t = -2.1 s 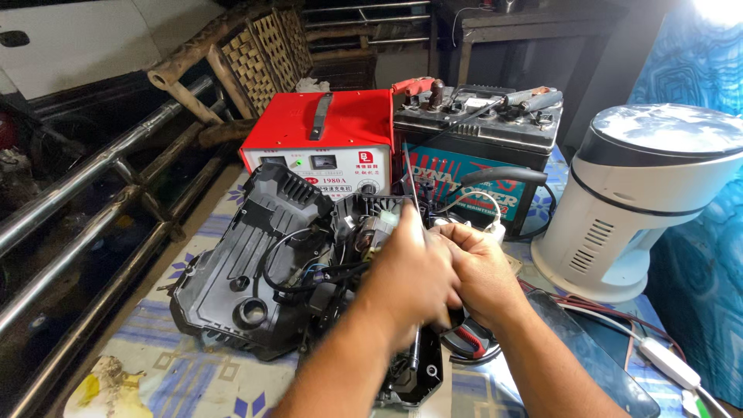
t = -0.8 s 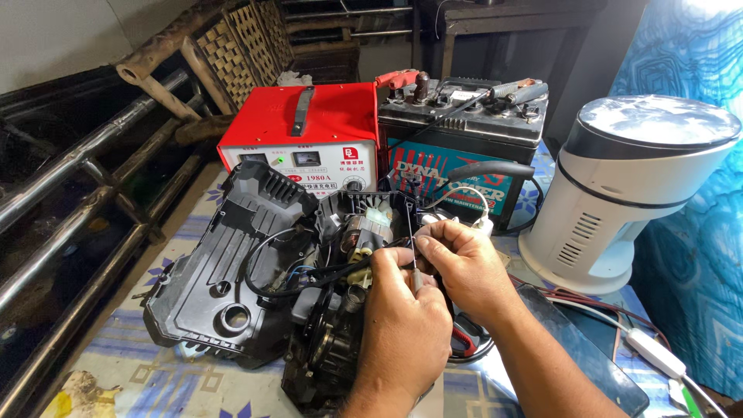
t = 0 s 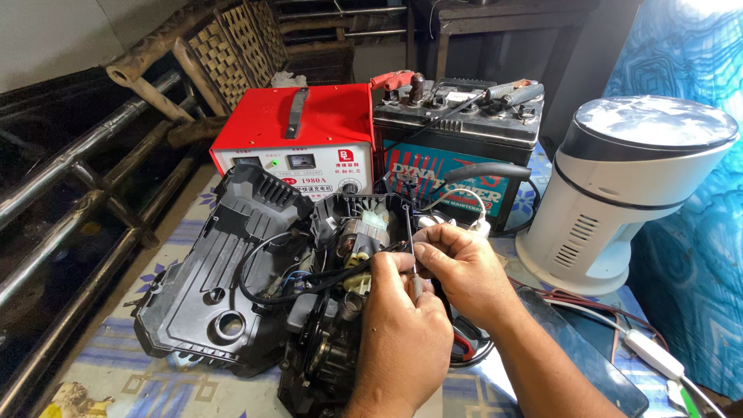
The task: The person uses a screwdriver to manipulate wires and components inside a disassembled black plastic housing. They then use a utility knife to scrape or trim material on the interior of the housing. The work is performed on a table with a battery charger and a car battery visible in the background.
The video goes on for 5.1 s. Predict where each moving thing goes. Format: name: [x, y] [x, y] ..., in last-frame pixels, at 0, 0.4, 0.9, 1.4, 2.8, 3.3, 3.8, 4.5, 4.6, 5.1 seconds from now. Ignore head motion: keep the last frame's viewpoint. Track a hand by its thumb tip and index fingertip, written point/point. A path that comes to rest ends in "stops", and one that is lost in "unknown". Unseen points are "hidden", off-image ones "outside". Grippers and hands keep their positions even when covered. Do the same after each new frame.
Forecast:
left hand: [427, 283]/[410, 255] [425, 283]/[412, 257] [427, 285]/[412, 258] [424, 278]/[410, 254] [426, 285]/[421, 262] [430, 289]/[428, 283] [426, 290]/[423, 274] [428, 280]/[422, 264] [431, 285]/[424, 264] [430, 291]/[426, 274]
right hand: [417, 249]/[411, 248] [416, 248]/[411, 249] [417, 244]/[413, 244] [417, 246]/[418, 242] [422, 246]/[424, 238] [423, 245]/[421, 241] [425, 245]/[426, 239] [423, 244]/[420, 242] stops

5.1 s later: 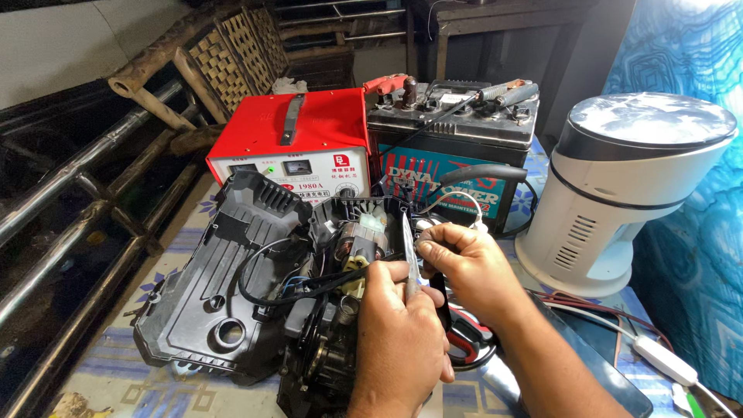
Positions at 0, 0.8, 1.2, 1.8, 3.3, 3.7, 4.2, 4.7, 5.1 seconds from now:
orange-handled knife: [412, 276] [410, 271] [410, 271] [409, 273] [374, 219] [369, 226] [366, 224] [303, 199] [236, 206]
black cable with wire ends: [325, 286] [323, 285] [324, 284] [325, 286] [277, 305] [389, 256] [377, 245] [323, 221] [268, 240]
left hand: [422, 296]/[418, 278] [428, 282]/[418, 268] [422, 286]/[414, 267] [422, 290]/[414, 269] [383, 238]/[377, 222] [376, 236]/[373, 220] [374, 241]/[381, 230] [317, 219]/[320, 201] [251, 232]/[254, 208]
right hand: [420, 246]/[415, 248] [419, 247]/[415, 252] [419, 247]/[416, 250] [419, 247]/[415, 250] [451, 226]/[449, 221] [413, 257]/[405, 252] [393, 251]/[385, 256] [333, 221]/[328, 220] [297, 221]/[290, 236]

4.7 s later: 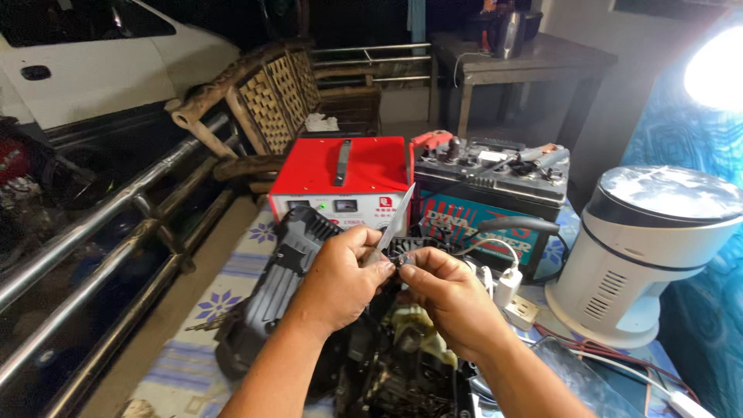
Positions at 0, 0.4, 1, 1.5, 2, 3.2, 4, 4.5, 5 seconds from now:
orange-handled knife: [381, 246] [332, 250] [320, 254] [275, 253] [278, 260] [262, 263] [236, 273] [216, 219] [244, 243]
black plastic housing cover: [275, 286] [275, 286] [275, 286] [275, 286] [275, 286] [275, 286] [284, 303] [280, 276] [331, 245]
black cable with wire ends: [396, 265] [354, 278] [340, 285] [372, 309] [344, 322] [340, 333] [371, 311] [366, 322] [427, 268]
left hand: [392, 264]/[393, 249] [343, 271]/[344, 251] [335, 273]/[334, 251] [280, 270]/[285, 257] [276, 277]/[274, 250] [263, 277]/[258, 261] [248, 299]/[246, 287] [228, 258]/[234, 251] [276, 268]/[253, 269]
right hand: [404, 265]/[399, 264] [378, 265]/[371, 276] [362, 276]/[362, 292] [432, 260]/[421, 252] [335, 294]/[336, 283] [323, 317]/[327, 317] [420, 236]/[417, 231] [402, 299]/[395, 282] [445, 300]/[433, 286]

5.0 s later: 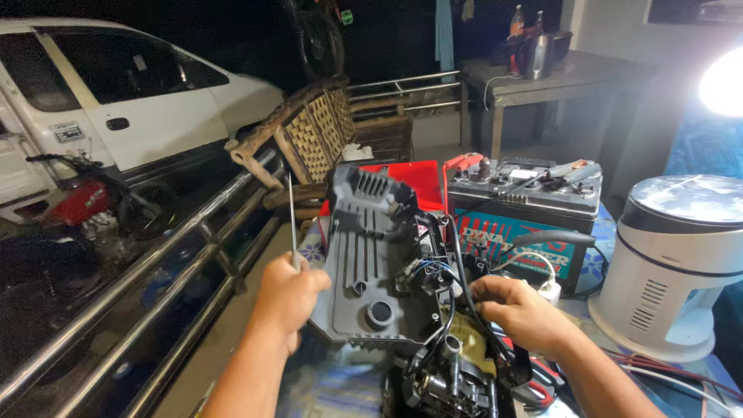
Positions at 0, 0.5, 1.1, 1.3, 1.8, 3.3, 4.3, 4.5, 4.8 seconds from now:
orange-handled knife: [296, 258] [313, 264] [327, 258] [342, 242] [398, 237] [382, 238] [374, 234] [368, 236] [376, 240]
black plastic housing cover: [371, 258] [387, 250] [390, 239] [393, 241] [409, 238] [404, 221] [401, 235] [401, 237] [410, 238]
black cable with wire ends: [460, 279] [490, 247] [462, 260] [459, 263] [463, 268] [438, 254] [482, 310] stops
left hand: [323, 279]/[305, 280] [346, 277]/[330, 287] [350, 256]/[339, 277] [350, 247]/[328, 254] [403, 247]/[399, 231] [388, 234]/[380, 231] [389, 222]/[392, 233] [380, 225]/[385, 236] [389, 231]/[394, 238]
right hand: [478, 309]/[466, 296] [470, 277]/[491, 239] [441, 273]/[450, 239] [444, 279]/[450, 256] [446, 281]/[451, 266] [426, 267]/[427, 251] [428, 242]/[459, 223] [432, 242]/[447, 236] [445, 247]/[446, 245]

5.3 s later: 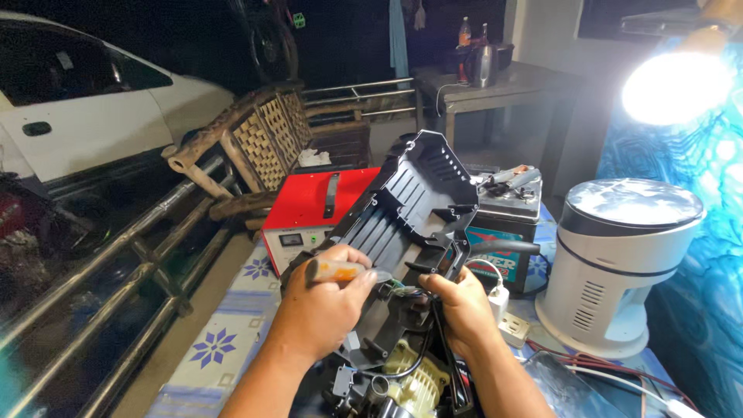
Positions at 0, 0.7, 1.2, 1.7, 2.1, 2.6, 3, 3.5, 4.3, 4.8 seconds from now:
orange-handled knife: [347, 273] [365, 260] [358, 266] [343, 259] [344, 258] [347, 263] [349, 261] [348, 261] [345, 276] [337, 275]
black plastic housing cover: [389, 238] [399, 231] [398, 228] [403, 231] [406, 233] [402, 226] [402, 225] [399, 220] stops
left hand: [371, 270]/[365, 269] [385, 262]/[382, 264] [380, 263]/[376, 261] [359, 251]/[359, 251] [361, 249]/[362, 250] [366, 254]/[360, 252] [377, 252]/[377, 254] [378, 256]/[376, 255] [381, 262]/[381, 265] [371, 260]/[375, 264]
right hand: [424, 279]/[426, 268] [430, 275]/[435, 261] [423, 270]/[432, 262] [424, 274]/[498, 235] [431, 277]/[428, 259] [433, 276]/[418, 264] [419, 277]/[417, 272] [405, 282]/[410, 270] [405, 282]/[405, 267] [405, 281]/[409, 273]

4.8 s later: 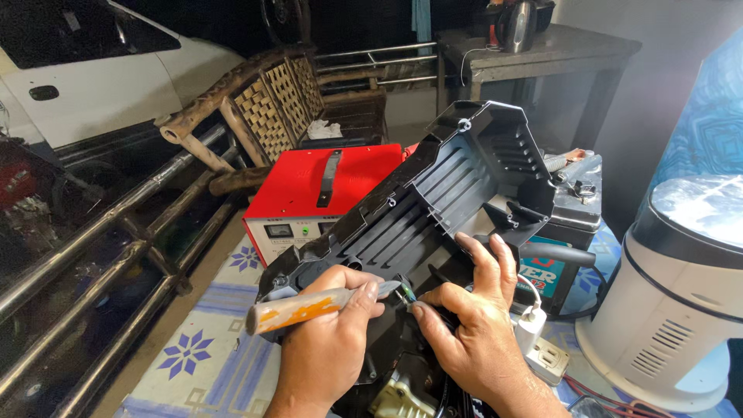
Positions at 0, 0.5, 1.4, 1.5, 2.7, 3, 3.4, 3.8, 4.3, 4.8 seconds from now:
orange-handled knife: [325, 303] [324, 304] [326, 312] [325, 314] [315, 285] [315, 287] [322, 300] [330, 314] [336, 343] [329, 319]
black plastic housing cover: [412, 229] [413, 229] [414, 228] [414, 229] [415, 234] [416, 235] [419, 231] [430, 230] [427, 234] [424, 234]
left hand: [373, 286]/[379, 289] [376, 286]/[381, 289] [372, 290]/[374, 295] [372, 290]/[373, 296] [355, 276]/[362, 284] [357, 276]/[364, 285] [364, 289]/[368, 298] [373, 302]/[372, 309] [381, 311]/[378, 322] [373, 300]/[374, 309]

